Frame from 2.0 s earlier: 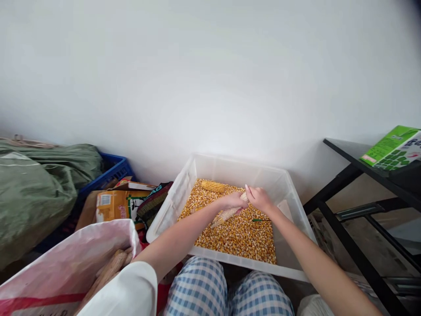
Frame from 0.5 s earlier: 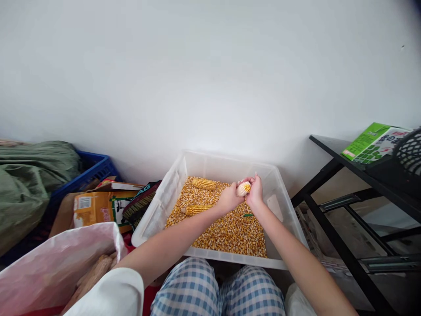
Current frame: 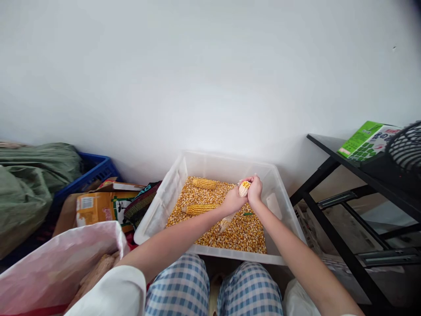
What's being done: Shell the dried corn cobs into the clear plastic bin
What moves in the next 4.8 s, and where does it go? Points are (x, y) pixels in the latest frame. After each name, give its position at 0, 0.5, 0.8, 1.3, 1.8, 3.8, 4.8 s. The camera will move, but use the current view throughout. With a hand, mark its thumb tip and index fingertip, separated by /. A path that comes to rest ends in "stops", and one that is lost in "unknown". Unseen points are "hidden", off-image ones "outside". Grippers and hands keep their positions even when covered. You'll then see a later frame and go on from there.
nearly bare corn cob: (236, 202) (238, 193) (237, 192) (230, 203) (233, 193) (87, 282) (87, 282)
yellow corn cob: (199, 210) (199, 210) (199, 210) (199, 210) (199, 210) (197, 215) (218, 171)
left hand: (246, 198)/(245, 191) (240, 195)/(237, 190) (241, 196)/(238, 192) (245, 200)/(245, 196) (235, 201)/(234, 200) (110, 214)/(110, 198) (222, 161)/(220, 164)
right hand: (256, 173)/(246, 181) (250, 172)/(241, 182) (246, 174)/(241, 183) (248, 176)/(241, 184) (237, 183)/(238, 190) (211, 220)/(208, 208) (244, 211)/(244, 207)

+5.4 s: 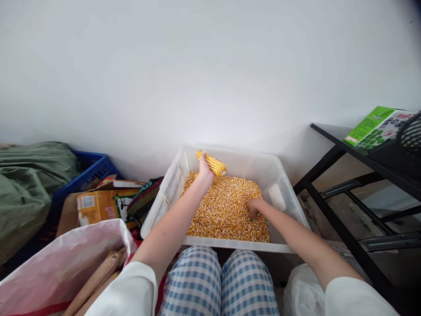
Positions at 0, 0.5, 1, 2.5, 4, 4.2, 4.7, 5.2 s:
yellow corn cob: (212, 163) (211, 161) (218, 158) (218, 157) (220, 158) (225, 159) (220, 156) (220, 156)
green-handled metal pick tool: (252, 206) (253, 206) (245, 157) (245, 168) (243, 171) stops
left hand: (205, 151)/(212, 156) (202, 150)/(212, 153) (215, 145)/(223, 153) (217, 146)/(223, 153) (221, 148)/(225, 153) (229, 151)/(230, 155) (223, 146)/(226, 152) (221, 145)/(225, 152)

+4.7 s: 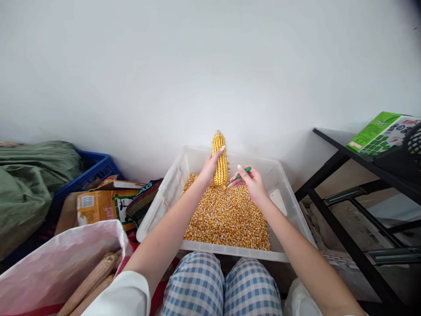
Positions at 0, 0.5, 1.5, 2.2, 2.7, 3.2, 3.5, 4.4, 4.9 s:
left hand: (223, 149)/(226, 155) (221, 148)/(225, 154) (217, 147)/(225, 154) (211, 146)/(220, 154) (211, 146)/(219, 154) (219, 147)/(225, 153) (220, 147)/(225, 153) (225, 150)/(226, 156) (230, 153)/(229, 157)

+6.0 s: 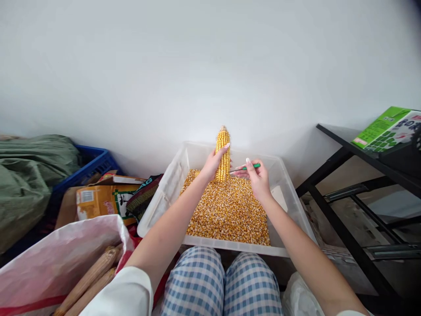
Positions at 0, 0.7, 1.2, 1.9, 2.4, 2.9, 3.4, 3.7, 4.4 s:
left hand: (228, 146)/(228, 152) (227, 146)/(228, 152) (233, 148)/(231, 153) (230, 148)/(230, 153) (228, 147)/(229, 152) (228, 147)/(228, 152) (230, 148)/(230, 153) (236, 155)/(234, 155) (234, 152)/(232, 154)

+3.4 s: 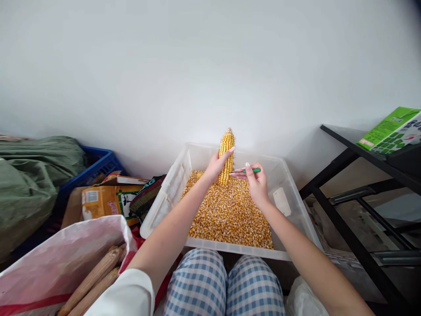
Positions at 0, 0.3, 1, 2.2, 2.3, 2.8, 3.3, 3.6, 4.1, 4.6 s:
yellow corn cob: (226, 157) (230, 159) (229, 159) (228, 159) (228, 159) (228, 160) (234, 164) (236, 165) (230, 160) (231, 160)
left hand: (233, 149)/(232, 154) (239, 156)/(237, 156) (236, 153)/(235, 155) (234, 152)/(234, 156) (234, 152)/(234, 156) (234, 153)/(235, 157) (243, 163)/(241, 160) (245, 164)/(243, 160) (238, 154)/(237, 156) (237, 154)/(237, 155)

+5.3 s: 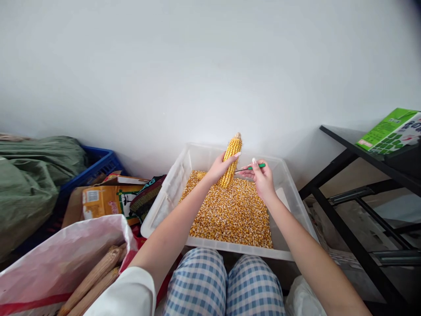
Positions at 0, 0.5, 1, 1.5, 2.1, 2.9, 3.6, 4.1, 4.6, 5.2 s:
right hand: (255, 162)/(254, 167) (255, 163)/(254, 167) (251, 166)/(250, 169) (249, 165)/(249, 170) (250, 165)/(249, 169) (257, 162)/(255, 166) (256, 164)/(254, 167) (250, 168)/(249, 169) (251, 169)/(251, 171) (253, 170)/(254, 172)

